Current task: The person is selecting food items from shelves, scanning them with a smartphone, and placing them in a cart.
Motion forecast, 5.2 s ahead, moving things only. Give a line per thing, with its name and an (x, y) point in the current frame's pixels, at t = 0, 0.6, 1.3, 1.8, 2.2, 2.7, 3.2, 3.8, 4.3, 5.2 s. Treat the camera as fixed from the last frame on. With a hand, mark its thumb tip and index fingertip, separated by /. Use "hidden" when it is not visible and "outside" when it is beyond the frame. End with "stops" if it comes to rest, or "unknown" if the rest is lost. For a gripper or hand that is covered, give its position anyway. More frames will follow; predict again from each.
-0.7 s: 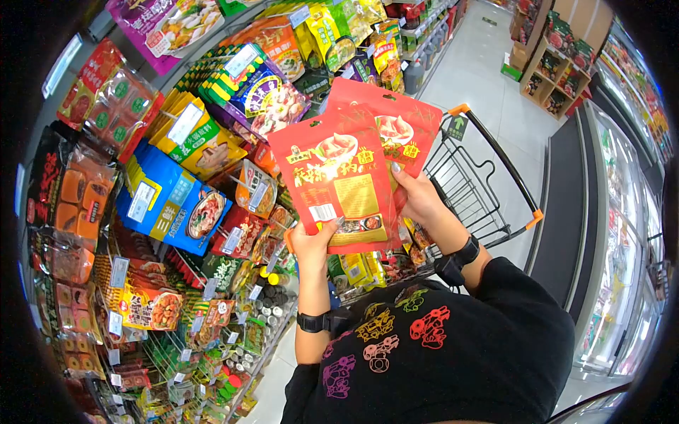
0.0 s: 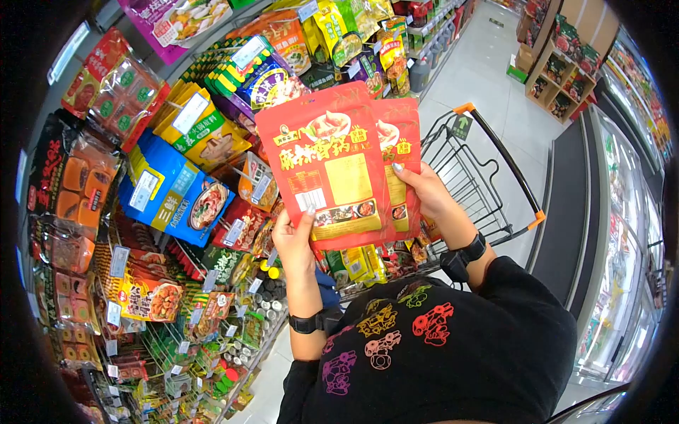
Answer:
red spicy hot pot seasoning packet: (321, 164) (317, 162) (260, 174) (285, 170) (306, 189) (331, 241) (344, 260) (329, 238) (372, 187) (362, 259)
red spicy hot pot seasoning packet: (399, 170) (391, 173) (383, 162) (375, 168) (367, 191) (359, 233) hidden hidden hidden hidden
red and white packet with food picture: hidden hidden hidden hidden hidden (391, 202) (390, 222) (379, 224) (366, 228) (339, 237)
left hand: (310, 211)/(304, 199) (296, 211)/(297, 200) (246, 223)/(245, 214) (272, 217)/(273, 206) (312, 228)/(314, 219) (330, 251)/(334, 244) (346, 273)/(343, 267) (335, 249)/(332, 242) (377, 221)/(377, 215) (335, 245)/(337, 240)
right hand: (396, 166)/(385, 159) (386, 177)/(372, 172) (420, 152)/(402, 152) (415, 151)/(396, 149) (396, 175)/(374, 179) (376, 214)/(366, 222) (385, 233)/(395, 225) (387, 220)/(389, 222) (379, 207)/(372, 205) (374, 249)/(377, 236)

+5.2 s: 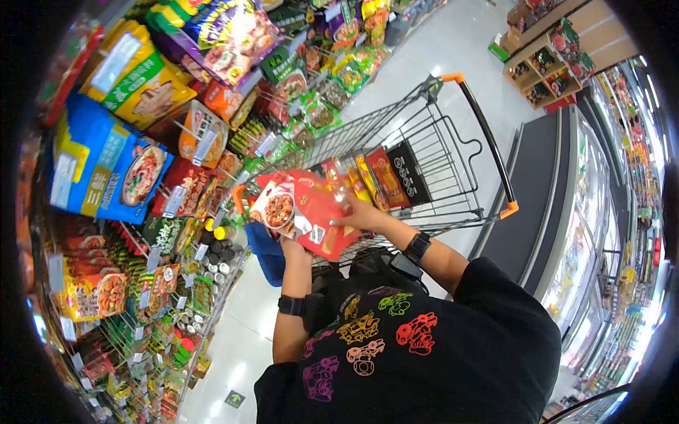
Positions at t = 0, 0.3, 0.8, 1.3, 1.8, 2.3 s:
red spicy hot pot seasoning packet: (324, 235) (312, 236) (298, 234) (296, 228) (299, 227) (297, 222)
red and white packet with food picture: (297, 209) (328, 210) (343, 196) stops
left hand: (292, 219)/(294, 212) (305, 240)/(300, 233) (293, 247)/(289, 239) (291, 241)/(288, 233) (293, 243)/(275, 239) (323, 239)/(306, 232)
right hand: (337, 224)/(340, 208) (359, 218)/(359, 211) (359, 196)/(357, 189) (337, 196)/(346, 194) (345, 197)/(351, 192) (346, 200)/(348, 200)

